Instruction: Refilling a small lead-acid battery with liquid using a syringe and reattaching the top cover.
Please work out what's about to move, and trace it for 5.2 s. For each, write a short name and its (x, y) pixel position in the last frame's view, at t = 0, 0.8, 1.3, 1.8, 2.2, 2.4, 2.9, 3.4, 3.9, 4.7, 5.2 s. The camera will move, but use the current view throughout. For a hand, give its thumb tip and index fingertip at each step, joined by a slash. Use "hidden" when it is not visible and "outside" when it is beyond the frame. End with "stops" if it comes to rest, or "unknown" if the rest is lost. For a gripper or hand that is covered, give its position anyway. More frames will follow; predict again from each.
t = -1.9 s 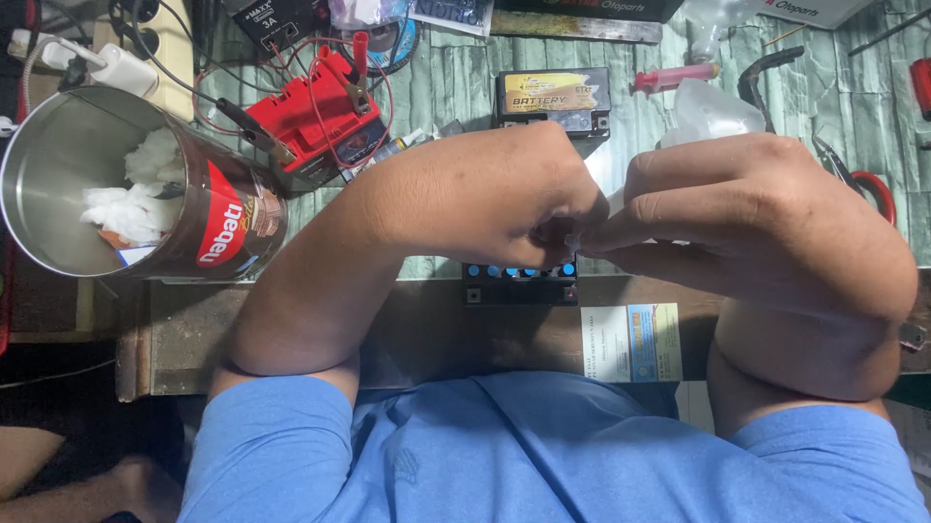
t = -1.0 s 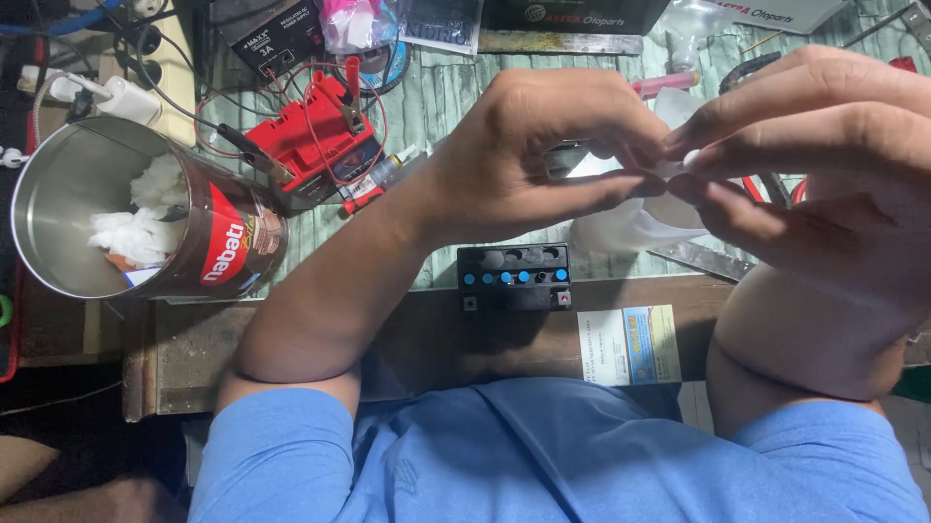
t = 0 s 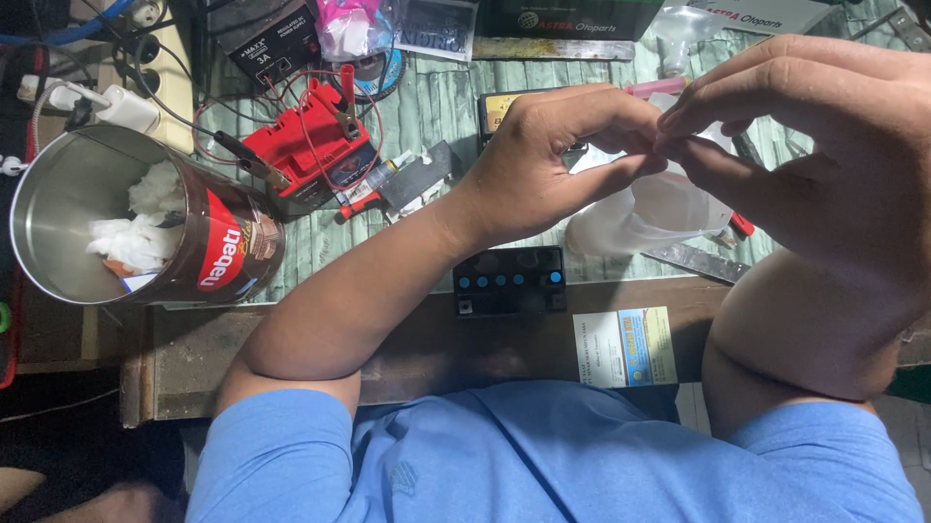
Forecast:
clear syringe with white plunger: (659, 145) (669, 141) (671, 142) (677, 145) (694, 148) (761, 136) (749, 220) (638, 265) (637, 276) (629, 272) (621, 255)
left hand: (655, 163)/(667, 141) (663, 172)/(662, 157) (660, 170)/(661, 159) (658, 169)/(664, 161) (666, 189)/(673, 154) (669, 224)/(697, 94) (597, 291)/(624, 161) (569, 293)/(561, 247) (569, 283)/(578, 269) (564, 277)/(568, 266) (560, 272)/(565, 265)
right hand: (646, 135)/(670, 123) (654, 120)/(695, 101) (667, 111)/(715, 91) (670, 128)/(724, 101) (707, 111)/(756, 102) (825, 99)/(838, 81) (892, 227)/(844, 218) (697, 257)/(736, 263) (700, 270)/(748, 280) (686, 273)/(728, 273) (632, 271)/(709, 244)

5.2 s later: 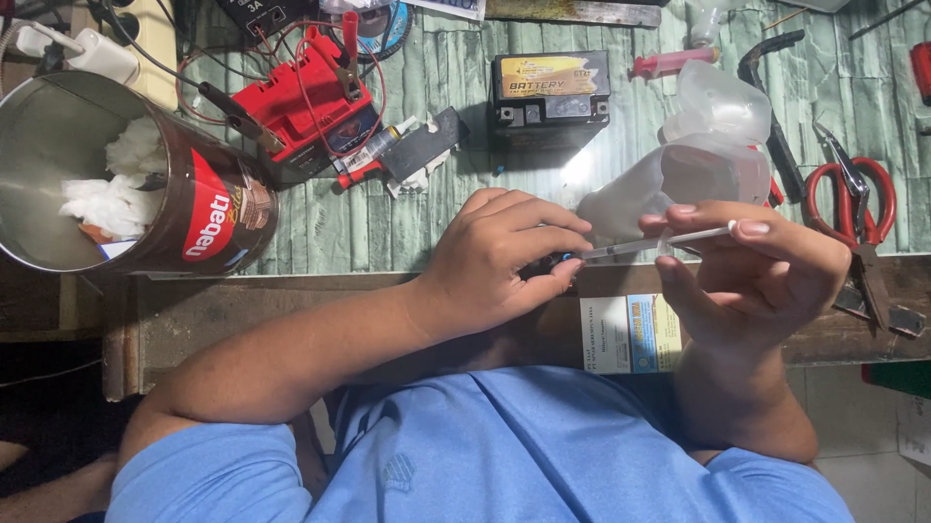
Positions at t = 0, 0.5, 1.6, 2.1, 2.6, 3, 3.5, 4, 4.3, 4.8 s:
clear syringe with white plunger: (647, 245) (644, 250) (666, 255) (866, 252) (892, 196) (746, 166) (724, 131) (727, 126) stops
left hand: (576, 260)/(583, 253) (576, 259)/(581, 254) (580, 290)/(591, 227) (546, 200)/(549, 191) (714, 162)/(718, 142) (738, 182)/(751, 132) (722, 164)/(749, 99) (712, 156)/(731, 65) (707, 160)/(728, 79) (705, 162)/(724, 96)
right hand: (657, 262)/(750, 238) (653, 262)/(744, 244) (697, 251)/(765, 256) outside/(923, 242) (928, 181)/outside (769, 172)/(786, 138) (732, 148)/(737, 111) (738, 116)/(781, 75) (741, 104)/(787, 74) (746, 87)/(792, 74)

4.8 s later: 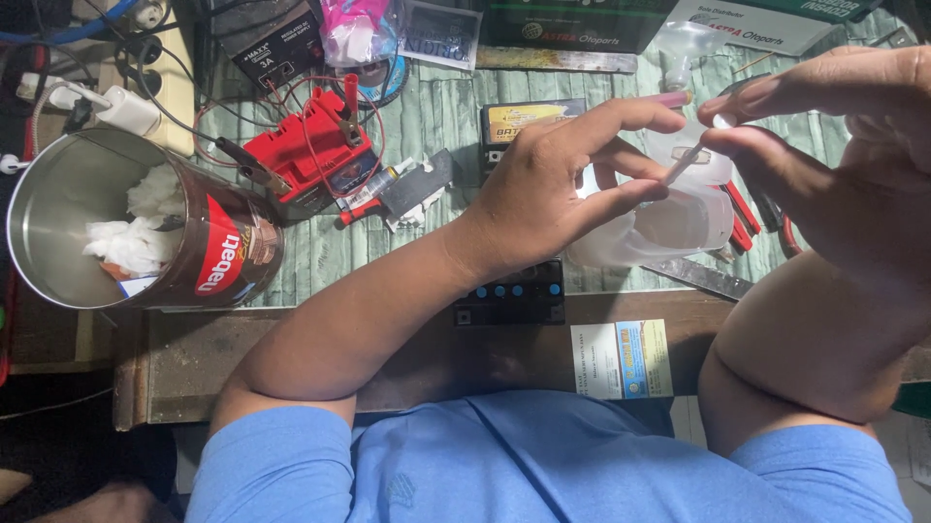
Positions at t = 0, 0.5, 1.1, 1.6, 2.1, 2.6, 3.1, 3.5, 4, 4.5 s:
clear syringe with white plunger: (688, 157) (689, 156) (685, 154) (702, 174) (683, 246) (607, 262) (696, 196) (681, 156) (671, 164) (678, 239)
left hand: (666, 191)/(677, 135) (664, 194)/(666, 156) (665, 194)/(665, 174) (681, 203)/(686, 175) (628, 263)/(648, 249) (559, 274)/(555, 275) (657, 212)/(676, 191) (665, 182)/(689, 148) (668, 183)/(678, 168) (645, 239)/(664, 227)
right hand: (698, 125)/(735, 115) (706, 124)/(762, 97) (700, 129)/(745, 99) (712, 166)/(761, 160) (729, 241)/(745, 248) (645, 280)/(639, 246) (688, 203)/(788, 159) (672, 165)/(686, 125) (671, 174)/(670, 143) (707, 255)/(721, 220)

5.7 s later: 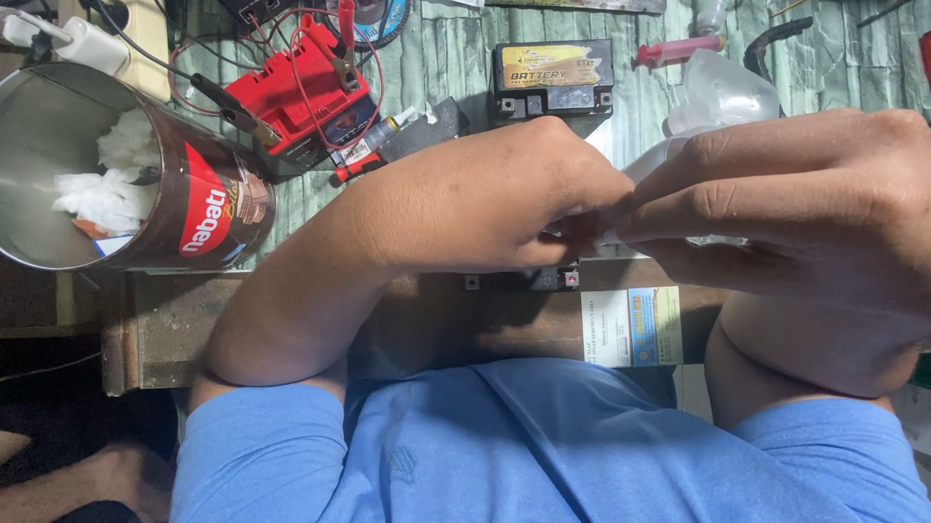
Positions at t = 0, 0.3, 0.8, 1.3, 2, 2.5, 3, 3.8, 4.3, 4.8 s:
clear syringe with white plunger: (610, 235) (609, 234) (610, 232) (612, 231) (615, 228) (709, 186) (733, 95) (752, 141) (749, 160) (829, 150)
left hand: (580, 241)/(581, 245) (575, 243)/(579, 245) (571, 239)/(570, 239) (585, 238)/(568, 237) (581, 238)/(568, 237) (663, 190)/(673, 185) (717, 127)/(740, 89) (734, 165)/(757, 117) (715, 168)/(738, 138) (492, 160)/(506, 162)
right hand: (646, 254)/(619, 234) (648, 244)/(610, 234) (657, 236)/(624, 228) (648, 229)/(633, 229) (642, 223)/(635, 224) (769, 180)/(773, 176) (719, 110)/(770, 65) (754, 148)/(783, 127) (798, 176)/(843, 158) (904, 134)/(912, 157)

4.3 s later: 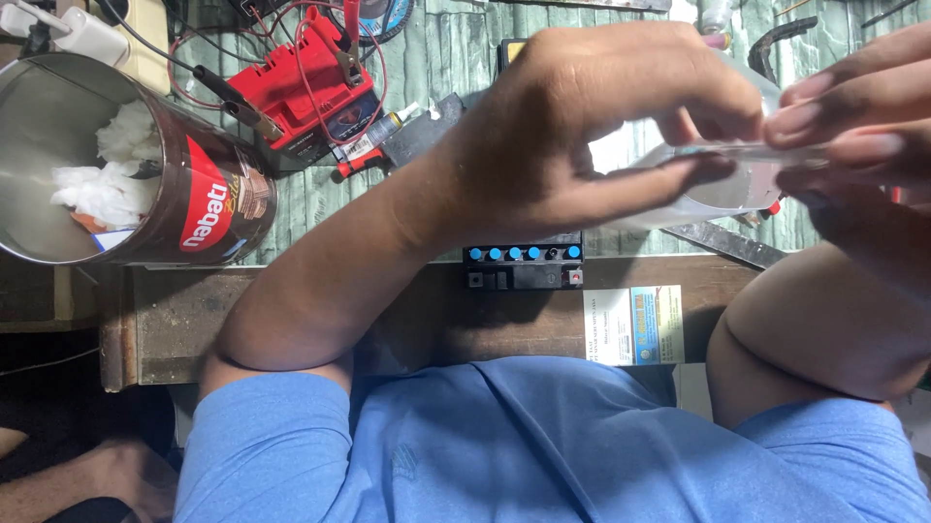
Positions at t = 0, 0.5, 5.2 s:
clear syringe with white plunger: (756, 153) (832, 146) (915, 151)
left hand: (724, 158)/(749, 127) (494, 154)/(507, 156) (551, 273)/(539, 248)
right hand: (803, 170)/(850, 151) (907, 131)/(914, 154) outside

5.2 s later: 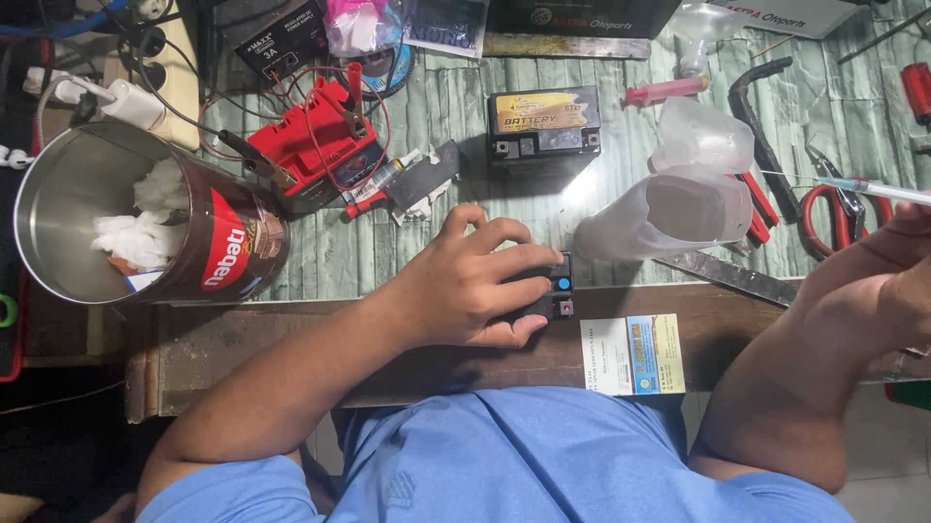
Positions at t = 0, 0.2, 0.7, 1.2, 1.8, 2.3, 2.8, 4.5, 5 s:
left hand: (546, 313)/(534, 290) (547, 313)/(534, 291) (540, 347)/(543, 285) (513, 373)/(545, 285) (501, 362)/(547, 286) (524, 349)/(548, 285) (548, 273)/(541, 284) (535, 250)/(530, 244) (458, 206)/(475, 199)

